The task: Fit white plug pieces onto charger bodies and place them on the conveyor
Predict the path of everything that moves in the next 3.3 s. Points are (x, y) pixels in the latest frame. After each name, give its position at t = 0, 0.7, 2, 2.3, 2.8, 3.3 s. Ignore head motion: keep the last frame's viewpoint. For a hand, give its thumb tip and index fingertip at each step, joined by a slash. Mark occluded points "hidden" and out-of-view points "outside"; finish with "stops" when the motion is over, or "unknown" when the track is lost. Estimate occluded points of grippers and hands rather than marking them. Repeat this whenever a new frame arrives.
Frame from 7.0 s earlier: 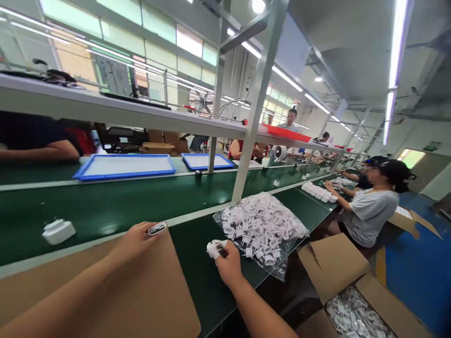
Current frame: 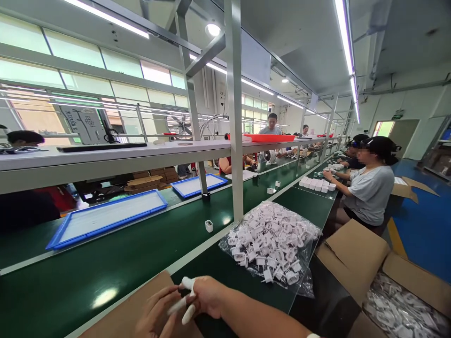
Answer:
white charger body: (209, 225) (209, 225) (209, 225) (156, 252) (155, 336) outside
white two-pin plug piece: hidden hidden (182, 306) (188, 278) (163, 305) outside
left hand: (171, 306)/(176, 294) (172, 304)/(176, 303) (167, 260)/(155, 263) (165, 249)/(160, 253) (169, 335)/(169, 322) outside
right hand: (179, 275)/(172, 292) (262, 252)/(256, 251) (184, 310)/(182, 307) (183, 275)/(188, 277) (173, 299)/(175, 295) (178, 329)/outside

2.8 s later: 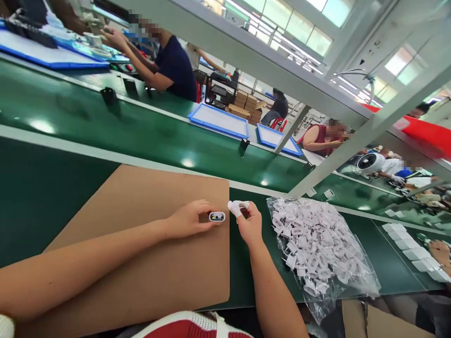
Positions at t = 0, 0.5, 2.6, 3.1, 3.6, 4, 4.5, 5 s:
white charger body: (216, 217) (196, 217) (157, 149) stops
white two-pin plug piece: (234, 207) (175, 211) (155, 142) stops
white two-pin plug piece: hidden hidden hidden hidden hidden hidden (220, 217) (214, 225)
left hand: (218, 223)/(219, 215) (216, 227)/(211, 225) (213, 193)/(210, 183) (212, 194)/(212, 189) (212, 194)/(213, 190) (211, 195)/(213, 192) (211, 194)/(212, 191) (228, 178)/(224, 171)
right hand: (231, 206)/(231, 205) (222, 224)/(212, 218) (293, 245)/(297, 237) unknown

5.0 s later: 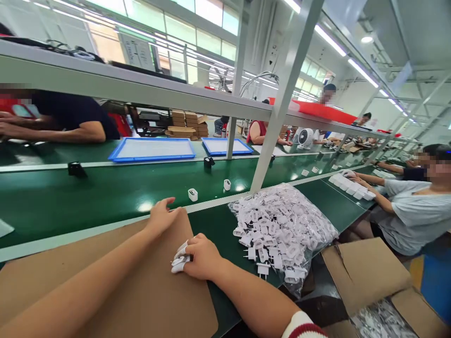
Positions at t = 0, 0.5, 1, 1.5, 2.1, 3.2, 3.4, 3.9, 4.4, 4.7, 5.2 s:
white charger body: (192, 194) (174, 205) (107, 280) (79, 297) (119, 285) (111, 208) stops
white charger body: (227, 185) (227, 185) (227, 185) (227, 185) (227, 185) (156, 198) (150, 199) (135, 276) (122, 278) (114, 282) hidden
white two-pin plug piece: (180, 262) (200, 232) (182, 249) (170, 259) (174, 257) (107, 201) stops
white two-pin plug piece: hidden hidden hidden hidden hidden (204, 261) (202, 254) (178, 243) (170, 255) (170, 256) (175, 254)
left hand: (179, 206)/(174, 201) (188, 209)/(176, 206) (177, 268)/(175, 256) (172, 267)/(162, 272) (175, 267)/(167, 268) unknown
right hand: (175, 271)/(174, 264) (191, 231)/(192, 232) (175, 249)/(177, 246) (179, 257)/(172, 259) (182, 258)/(174, 255) (194, 264)/(202, 256) (194, 259)/(201, 245) (173, 244)/(179, 232) (173, 253)/(167, 249) (182, 253)/(165, 252) (187, 254)/(176, 259)

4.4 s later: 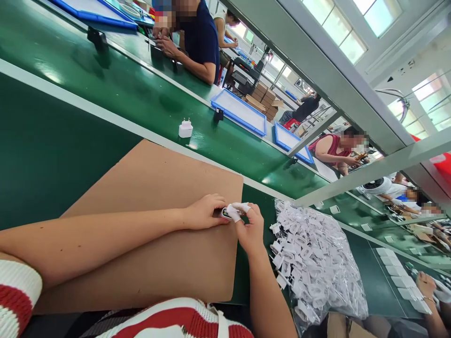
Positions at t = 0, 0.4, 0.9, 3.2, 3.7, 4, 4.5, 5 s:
white charger body: (225, 213) (225, 213) hidden hidden hidden hidden (115, 94) (115, 94)
right hand: (235, 211)/(232, 205) (238, 215)/(229, 206) (239, 219)/(231, 217) unknown

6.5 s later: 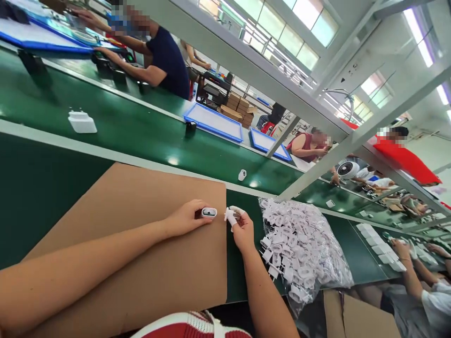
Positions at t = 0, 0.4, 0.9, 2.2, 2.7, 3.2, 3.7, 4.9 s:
white charger body: (209, 213) (184, 211) (169, 211) (195, 159) stops
white charger body: (242, 175) (242, 175) (242, 175) (242, 175) (213, 169) (217, 219) (220, 222) (211, 204)
white two-pin plug piece: (230, 216) (225, 215) (214, 211) hidden (164, 146) stops
white two-pin plug piece: hidden hidden hidden (266, 240) (253, 236) (228, 222) (219, 219) (213, 203)
left hand: (214, 220)/(213, 215) (211, 220)/(208, 216) (209, 219)/(204, 219) (207, 162)/(199, 167) (216, 177)/(216, 173) (216, 227)/(213, 221) (214, 226)/(210, 225) (215, 209)/(212, 206)
right hand: (228, 217)/(230, 209) (219, 216)/(220, 206) (220, 216)/(212, 218) (267, 251)/(263, 244) (251, 235)/(255, 227) (225, 221)/(229, 216) (221, 221)/(217, 216) (246, 230)/(248, 221)

